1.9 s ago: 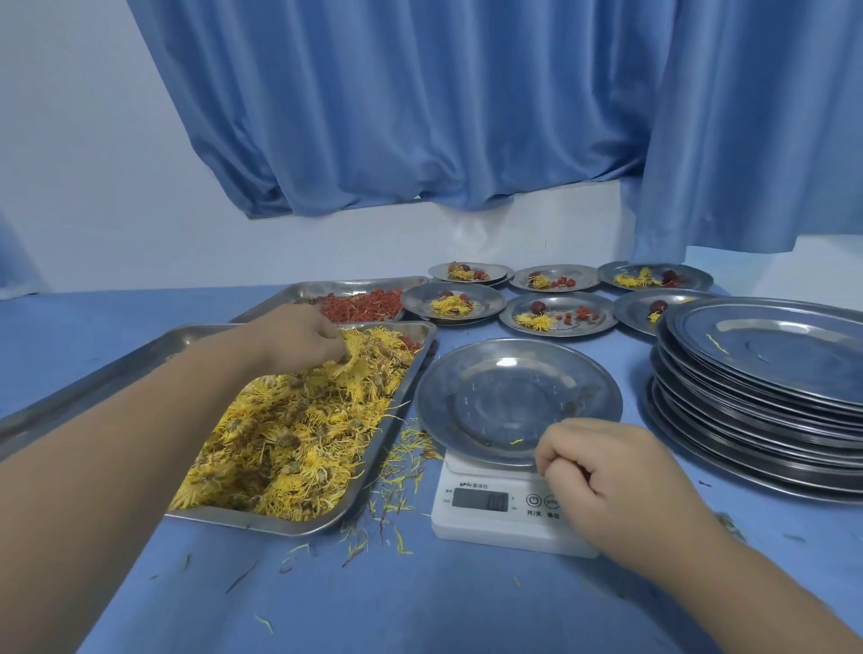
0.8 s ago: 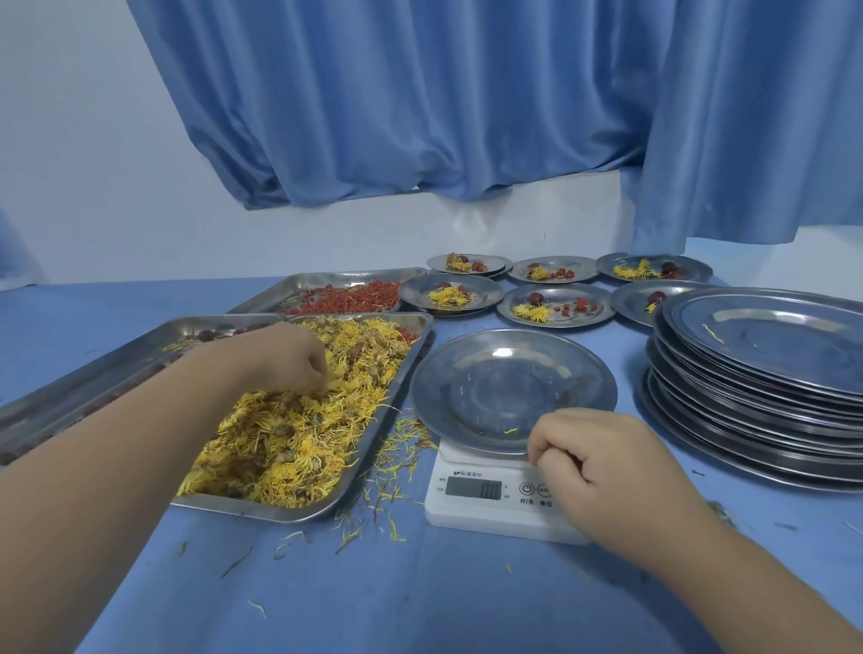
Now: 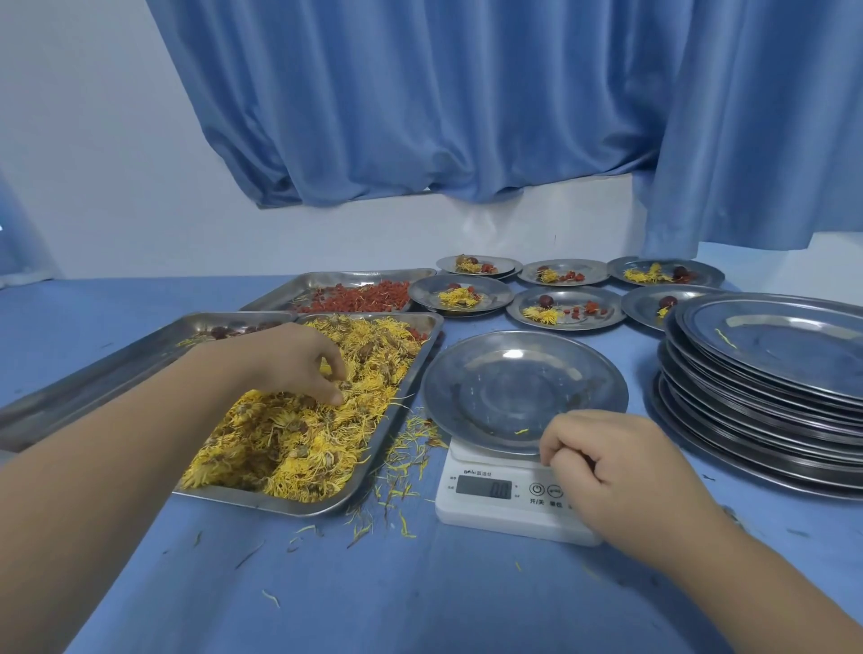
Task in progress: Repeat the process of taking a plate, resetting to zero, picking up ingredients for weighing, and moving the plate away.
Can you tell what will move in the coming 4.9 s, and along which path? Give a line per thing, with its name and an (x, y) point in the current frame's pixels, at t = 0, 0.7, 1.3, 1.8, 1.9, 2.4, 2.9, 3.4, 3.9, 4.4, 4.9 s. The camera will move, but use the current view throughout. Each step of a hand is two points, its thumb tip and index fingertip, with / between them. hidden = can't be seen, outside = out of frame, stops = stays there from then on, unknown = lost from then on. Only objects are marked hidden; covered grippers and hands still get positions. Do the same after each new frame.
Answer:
pinch of yellow chrysanthemum flowers: hidden hidden (334, 359) (515, 369) (530, 389) stops
dried red date: hidden hidden hidden hidden hidden hidden hidden hidden (236, 334) (432, 341) (481, 380)
left hand: (346, 394)/(346, 377) (349, 396)/(356, 383) (352, 341)/(348, 352) (530, 355)/(527, 362) (534, 350)/(524, 362) (408, 342)/(412, 356) (215, 324)/(212, 337) (197, 372)/(214, 358) (227, 330)/(235, 324) (427, 329)/(440, 322) (498, 378)/(494, 375)
right hand: (572, 454)/(562, 476) (574, 451)/(564, 474) (579, 449)/(565, 473) (590, 438)/(578, 458) (589, 439)/(577, 458) (486, 428)/(467, 448) (393, 431)/(383, 450) (395, 429)/(386, 454) (396, 427)/(386, 449) (546, 358)/(513, 351) (563, 365)/(542, 345)

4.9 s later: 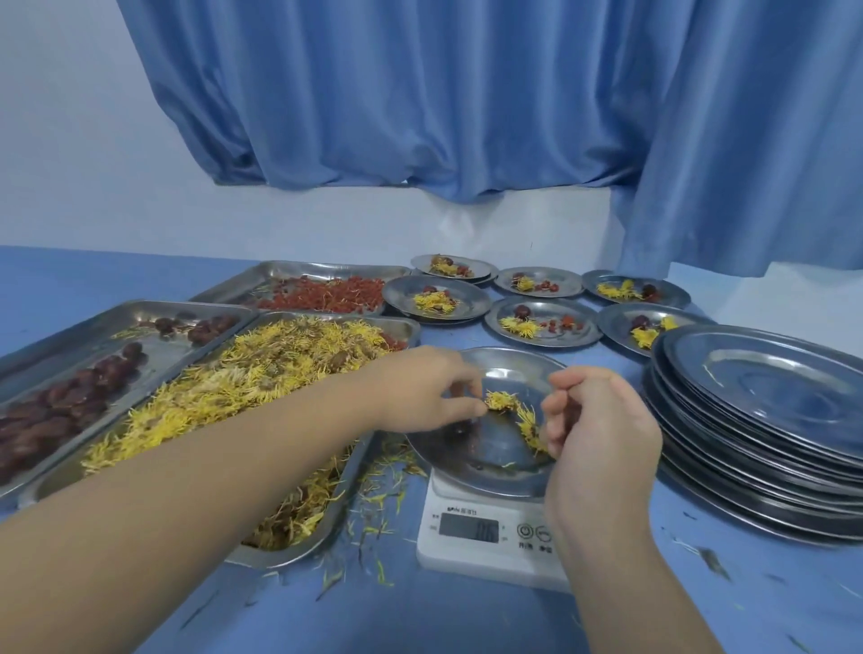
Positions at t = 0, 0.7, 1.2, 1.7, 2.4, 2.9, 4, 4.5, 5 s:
dried red date: (462, 401) (452, 421) stops
pinch of red goji berries: hidden hidden hidden hidden hidden hidden (465, 344) (471, 376) (507, 260)
left hand: (485, 405)/(479, 399) (307, 270)/(308, 272) (359, 314)/(349, 316) (352, 314)/(361, 318) (355, 322)/(363, 323) (355, 317)/(367, 318) (466, 318)/(473, 308) (485, 345)/(494, 347) (468, 347)/(475, 342)
right hand: (562, 403)/(546, 385) (479, 291)/(466, 289) (486, 294)/(472, 291) (489, 300)/(480, 309) (499, 295)/(491, 304) (505, 293)/(500, 308) (531, 253)/(519, 269) (604, 417)/(591, 425) (601, 430)/(591, 441)

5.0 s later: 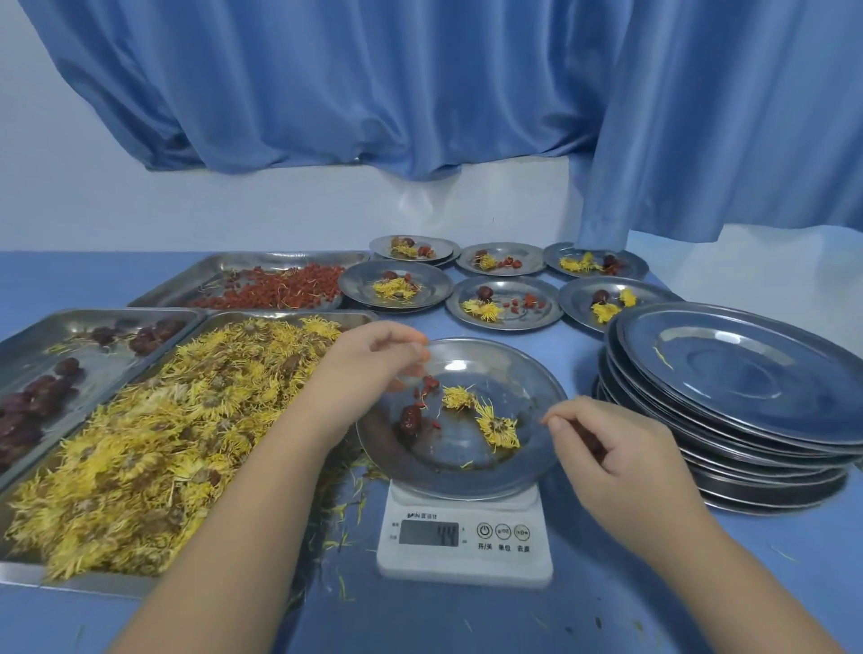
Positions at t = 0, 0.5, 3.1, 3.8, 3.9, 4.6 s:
round steel plate: (464, 418) (464, 418) (509, 248) (496, 251) stops
left hand: (421, 345)/(428, 340) (372, 339)/(390, 334) (278, 251)/(318, 239) (292, 249)/(330, 237) (303, 251)/(339, 239) (418, 360)/(444, 349)
right hand: (554, 425)/(545, 438) (557, 430)/(571, 445) (521, 253)/(526, 251) (490, 248)/(495, 242) (479, 241)/(482, 240) (675, 324)/(667, 306)

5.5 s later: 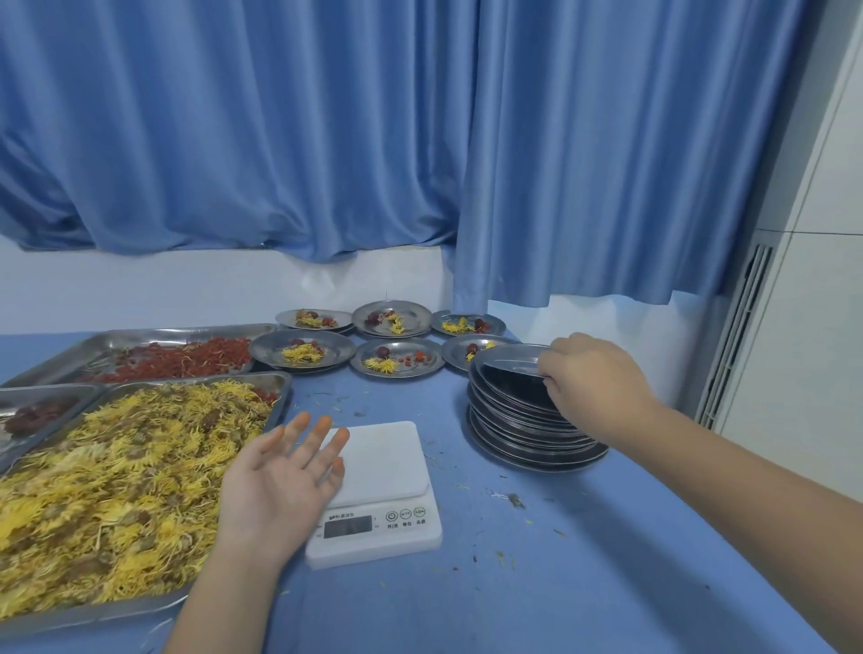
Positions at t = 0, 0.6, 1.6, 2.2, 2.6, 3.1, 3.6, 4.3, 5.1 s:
small shiny steel plate: (529, 361) (390, 433) (376, 448) stops
left hand: (292, 425)/(314, 414) (220, 435)/(233, 414) (256, 428)/(278, 417) (266, 424)/(285, 415) (257, 426)/(270, 421) (294, 419)/(312, 411) (229, 385)/(242, 370) (215, 370)/(208, 381) (176, 414)/(196, 408)
right hand: (559, 375)/(558, 378) (436, 482)/(430, 491) (407, 539)/(414, 508) (405, 530)/(421, 531) (417, 421)/(469, 467) (413, 452)/(463, 488) (410, 445)/(457, 468) (421, 439)/(466, 466) (424, 444)/(467, 474)

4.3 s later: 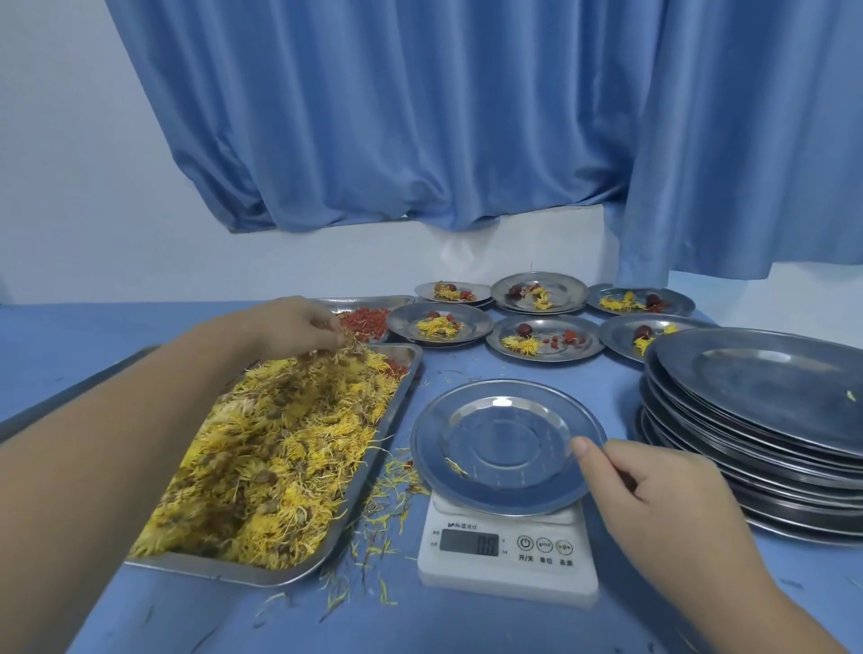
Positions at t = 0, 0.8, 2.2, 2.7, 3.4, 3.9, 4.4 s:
pinch of yellow-brown chrysanthemum flowers: hidden (286, 399) (334, 365) (496, 408) (497, 428) stops
left hand: (343, 338)/(338, 349) (306, 380)/(325, 375) (350, 350)/(347, 363) (513, 397)/(496, 401) (411, 401)/(414, 406) (146, 380)/(158, 378) (108, 440)/(154, 432)
right hand: (573, 451)/(645, 505) (576, 458)/(646, 518) (573, 459)/(633, 516) (581, 453)/(645, 510) (498, 470)/(536, 518) (353, 495)/(342, 500) (347, 493)/(330, 498)

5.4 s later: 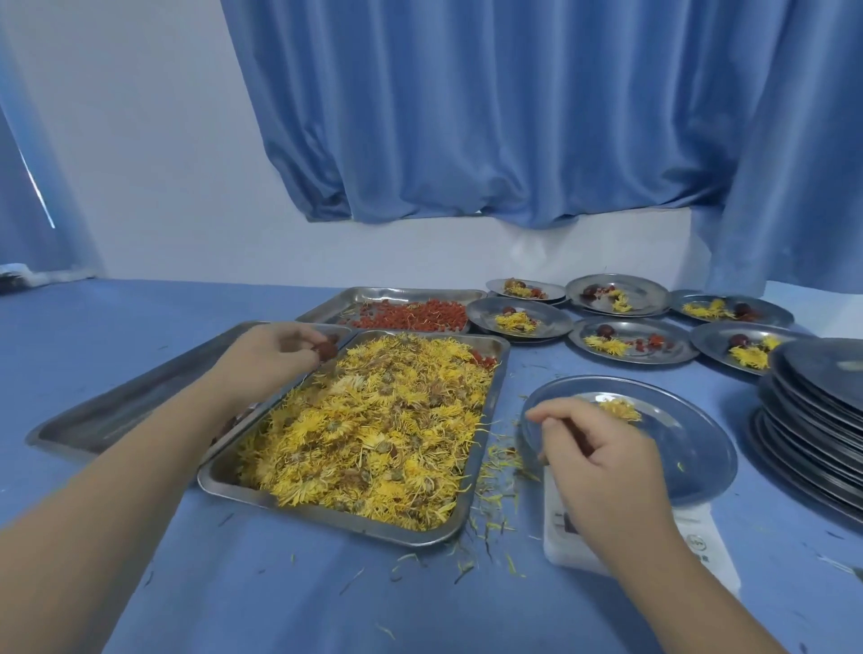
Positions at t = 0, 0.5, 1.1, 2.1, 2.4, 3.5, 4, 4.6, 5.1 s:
dried red date: (325, 351) (552, 376) (558, 430) stops
pinch of red goji berries: hidden hidden hidden hidden hidden hidden hidden (437, 295) (571, 329)
left hand: (320, 353)/(328, 345) (564, 390)/(562, 371) (564, 391)/(564, 377) (434, 312)/(428, 321) (434, 324)/(432, 317) (427, 332)/(436, 335) (422, 316)/(433, 317) (437, 301)/(442, 298) (572, 340)/(587, 337)
right hand: (548, 424)/(520, 427) (731, 394)/(713, 371) (676, 382)/(660, 364) (608, 303)/(606, 318) (604, 310)/(602, 325) (601, 317)/(598, 331) (602, 310)/(601, 325) (610, 298)/(610, 314) (672, 275)/(663, 293)

